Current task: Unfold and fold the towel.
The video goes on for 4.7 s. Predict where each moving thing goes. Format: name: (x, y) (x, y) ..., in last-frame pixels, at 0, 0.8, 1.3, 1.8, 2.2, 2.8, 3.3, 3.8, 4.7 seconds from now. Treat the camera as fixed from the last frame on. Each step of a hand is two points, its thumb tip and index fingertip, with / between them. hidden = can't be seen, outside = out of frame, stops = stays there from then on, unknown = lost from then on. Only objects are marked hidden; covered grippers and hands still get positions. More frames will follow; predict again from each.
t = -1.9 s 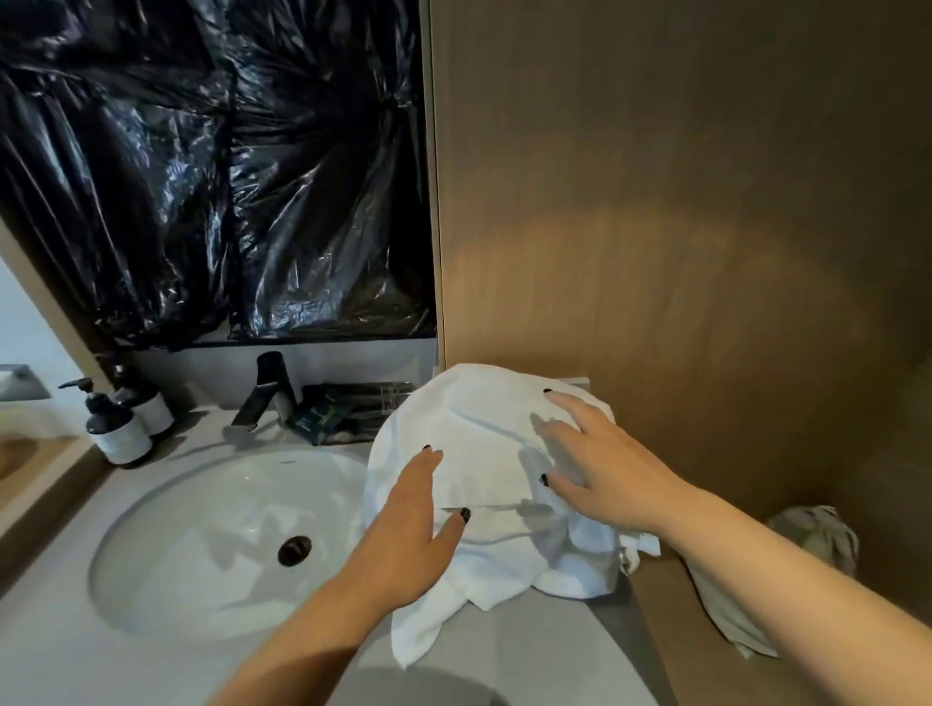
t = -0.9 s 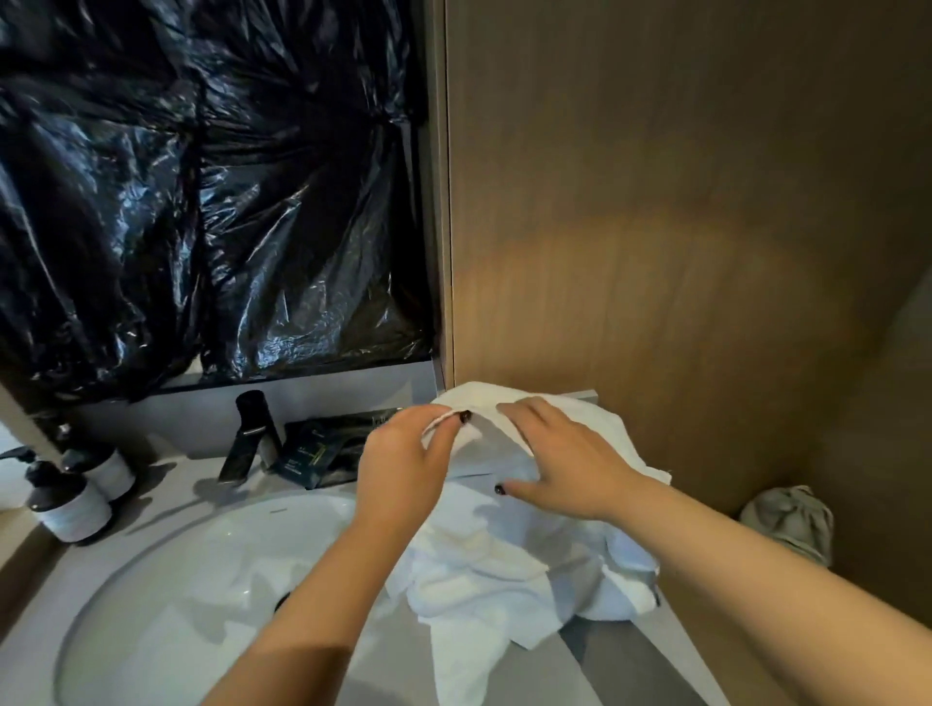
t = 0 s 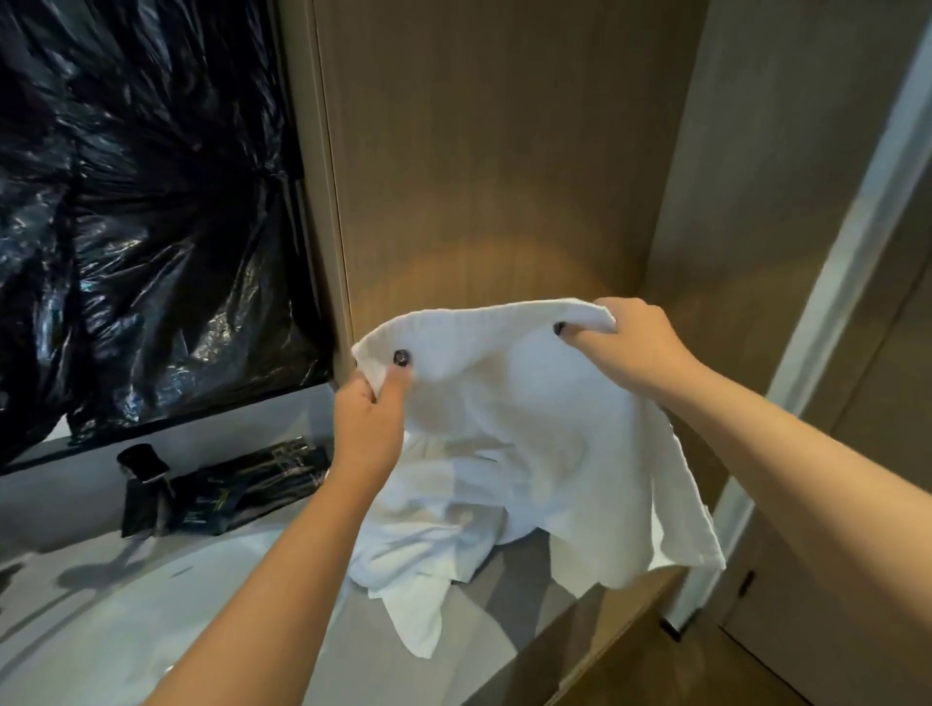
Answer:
white towel: (539, 422) (699, 603) outside (783, 686) (832, 682) (742, 592) (740, 640) (657, 636) (529, 584)
left hand: (401, 357)/(409, 355) (620, 480)/(636, 485) (837, 536)/(849, 564) (708, 578)/(727, 604) (813, 486)/(829, 533) (697, 474)/(679, 505) (757, 464)/(773, 475) (630, 544)/(613, 517) (421, 468)/(431, 470)
right hand: (560, 326)/(574, 340) (780, 423)/(781, 448) (825, 580)/(785, 594) outside (862, 567)/(812, 453) (774, 412)/(808, 447) (722, 570)/(676, 461) (654, 490)/(651, 492) (624, 401)/(623, 422)

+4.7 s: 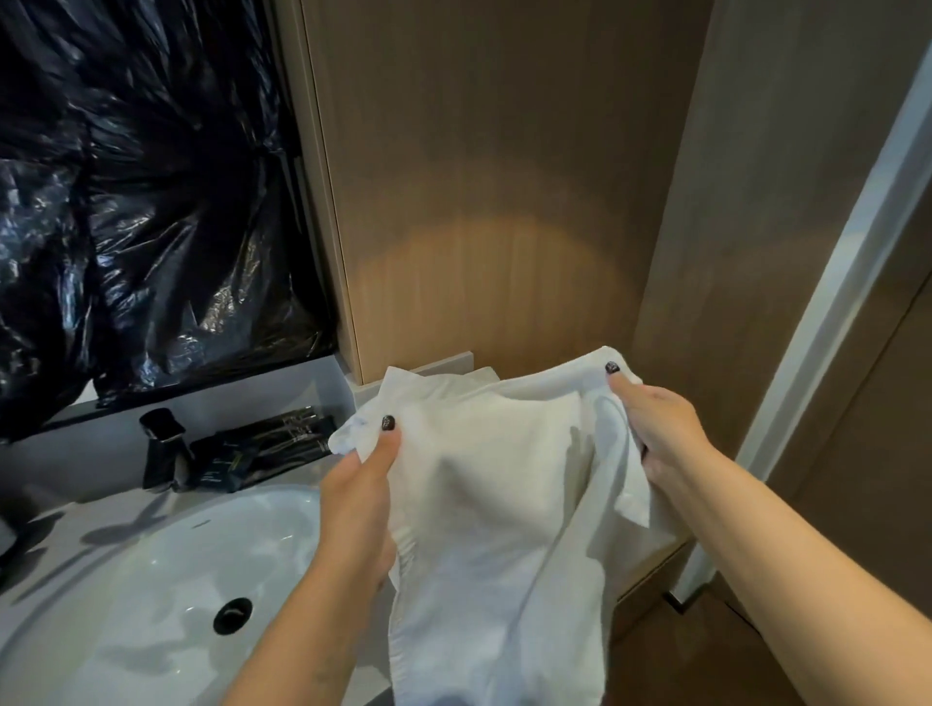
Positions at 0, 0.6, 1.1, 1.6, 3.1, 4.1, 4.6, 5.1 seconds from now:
white towel: (502, 539) (492, 496) (472, 497) (477, 477) (488, 486) (513, 330) (555, 325) (608, 331)
left hand: (397, 427)/(408, 430) (444, 394)/(457, 396) (417, 406)/(439, 407) (455, 397)/(471, 398) (472, 433)/(484, 385) (503, 309)/(490, 329) (501, 365)/(488, 369) (469, 329)/(464, 332)
right hand: (598, 368)/(599, 389) (521, 389)/(498, 367) (469, 418)/(473, 419) (471, 402)/(472, 392) (479, 415)/(480, 397) (531, 137)/(533, 151) (641, 56)/(643, 72) (776, 106)/(768, 124)

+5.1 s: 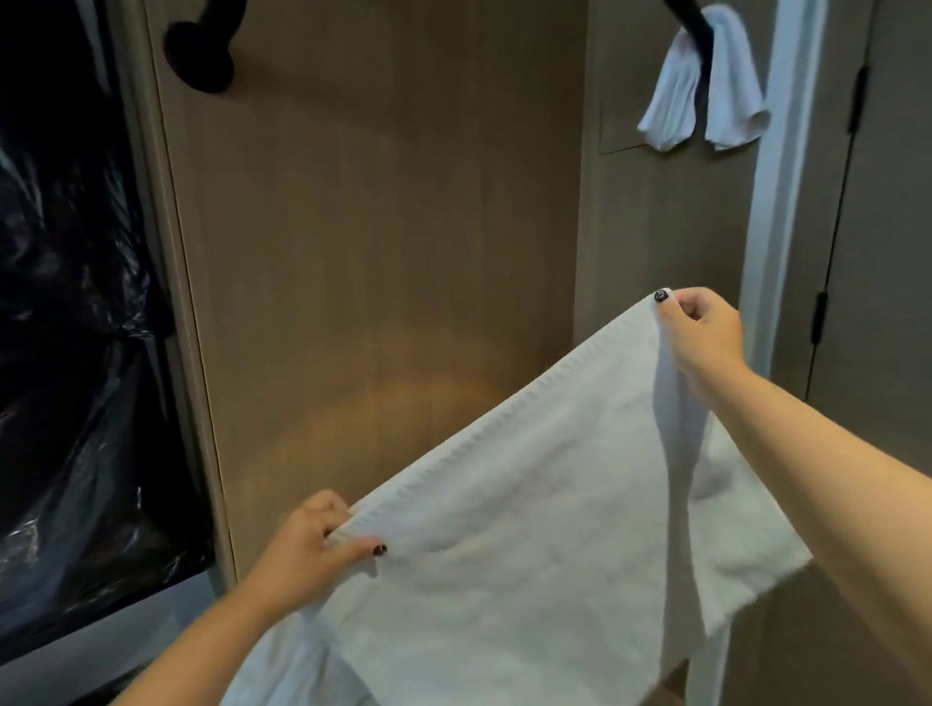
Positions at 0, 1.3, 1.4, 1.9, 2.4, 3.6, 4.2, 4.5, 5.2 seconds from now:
white towel: (553, 539) (550, 573) (529, 582) (461, 660) outside outside outside stops
left hand: (384, 548)/(376, 557) (318, 510)/(309, 512) (297, 496)/(288, 497) (185, 505)/(184, 507) outside (141, 679)/(117, 677) (331, 664)/(315, 617) (322, 682)/(299, 636) outside
right hand: (663, 294)/(661, 308) (733, 369)/(734, 352) (720, 391)/(716, 379) (744, 492)/(717, 495) (713, 555)/(705, 553) (470, 539)/(469, 534) (382, 623)/(396, 576) (448, 619)/(457, 584) outside

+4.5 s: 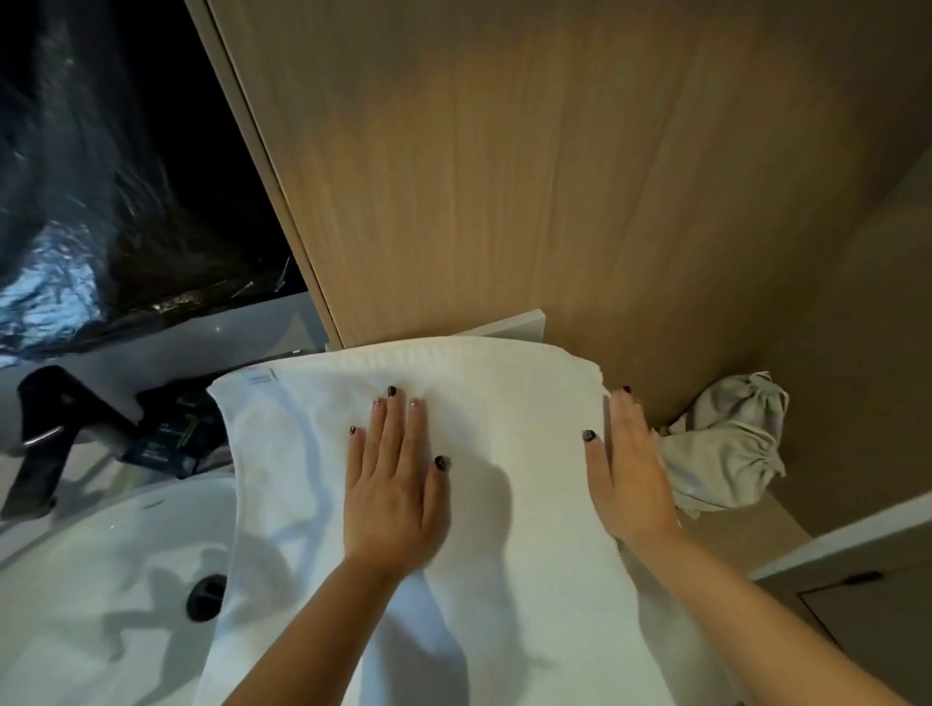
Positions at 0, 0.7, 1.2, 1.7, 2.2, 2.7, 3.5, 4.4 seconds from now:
white towel: (451, 539) (451, 539) (451, 539) (452, 537) (452, 522) (451, 518) (452, 507) (469, 441)
left hand: (431, 460)/(410, 401) (352, 694)/(345, 623) outside/(213, 656) outside outside outside outside (208, 407)/(211, 391)
right hand: (595, 433)/(617, 393) outside/(396, 664) outside outside outside outside/(651, 701) (793, 602)/(776, 579) (713, 341)/(710, 331)

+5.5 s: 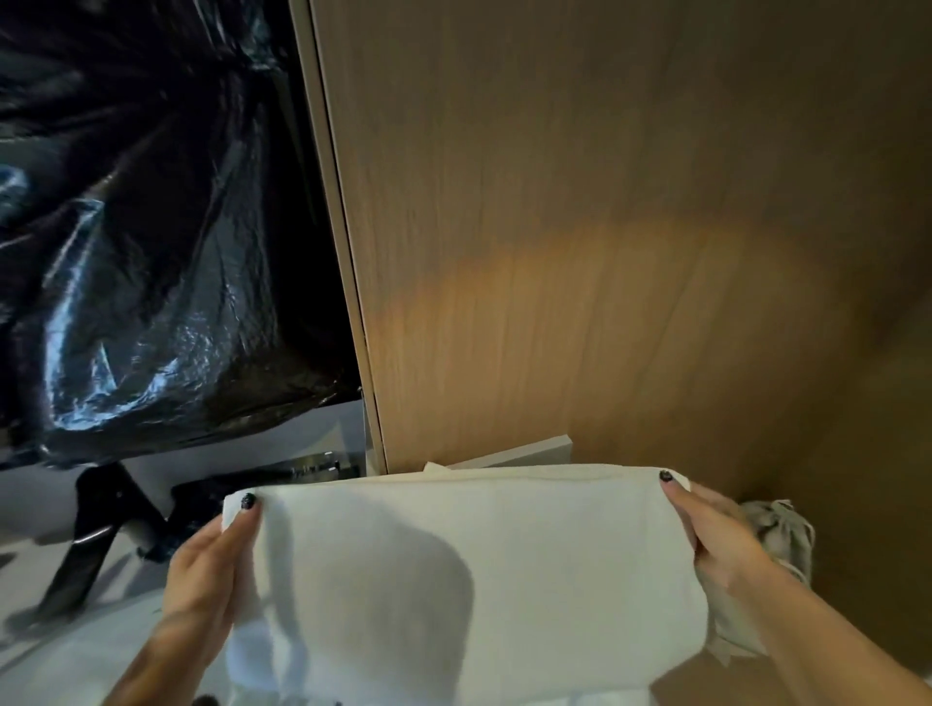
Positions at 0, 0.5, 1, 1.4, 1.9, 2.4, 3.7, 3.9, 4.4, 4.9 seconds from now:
white towel: (466, 582) (511, 646) outside outside outside outside hidden hidden outside outside
left hand: (260, 509)/(285, 524) (181, 587)/(203, 621) outside outside outside (10, 634)/outside unknown
right hand: (655, 479)/(646, 484) (824, 515)/(798, 530) (790, 693)/(773, 696) (762, 678)/outside (739, 681)/outside (901, 630)/(876, 663) unknown

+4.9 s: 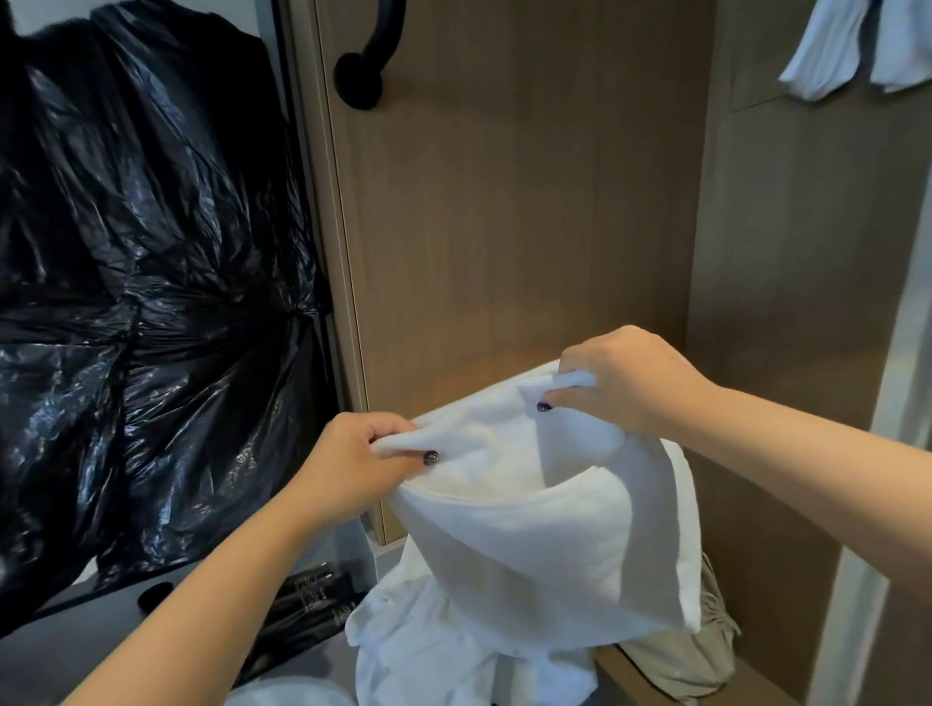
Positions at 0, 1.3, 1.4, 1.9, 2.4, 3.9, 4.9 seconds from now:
white towel: (550, 517) (493, 454) (491, 455) (470, 472) (442, 486) (481, 556) (476, 628)
left hand: (425, 460)/(437, 453) (476, 292)/(460, 316) (469, 284)/(455, 307) (497, 317)/(471, 340) (415, 329)/(404, 347) (420, 436)/(410, 414) (335, 455)/(369, 424)
right hand: (537, 384)/(556, 378) (595, 595)/(608, 621) (584, 612)/(586, 632) (531, 526)/(537, 552) (573, 558)/(546, 553) (502, 357)/(518, 343) (567, 415)/(600, 389)

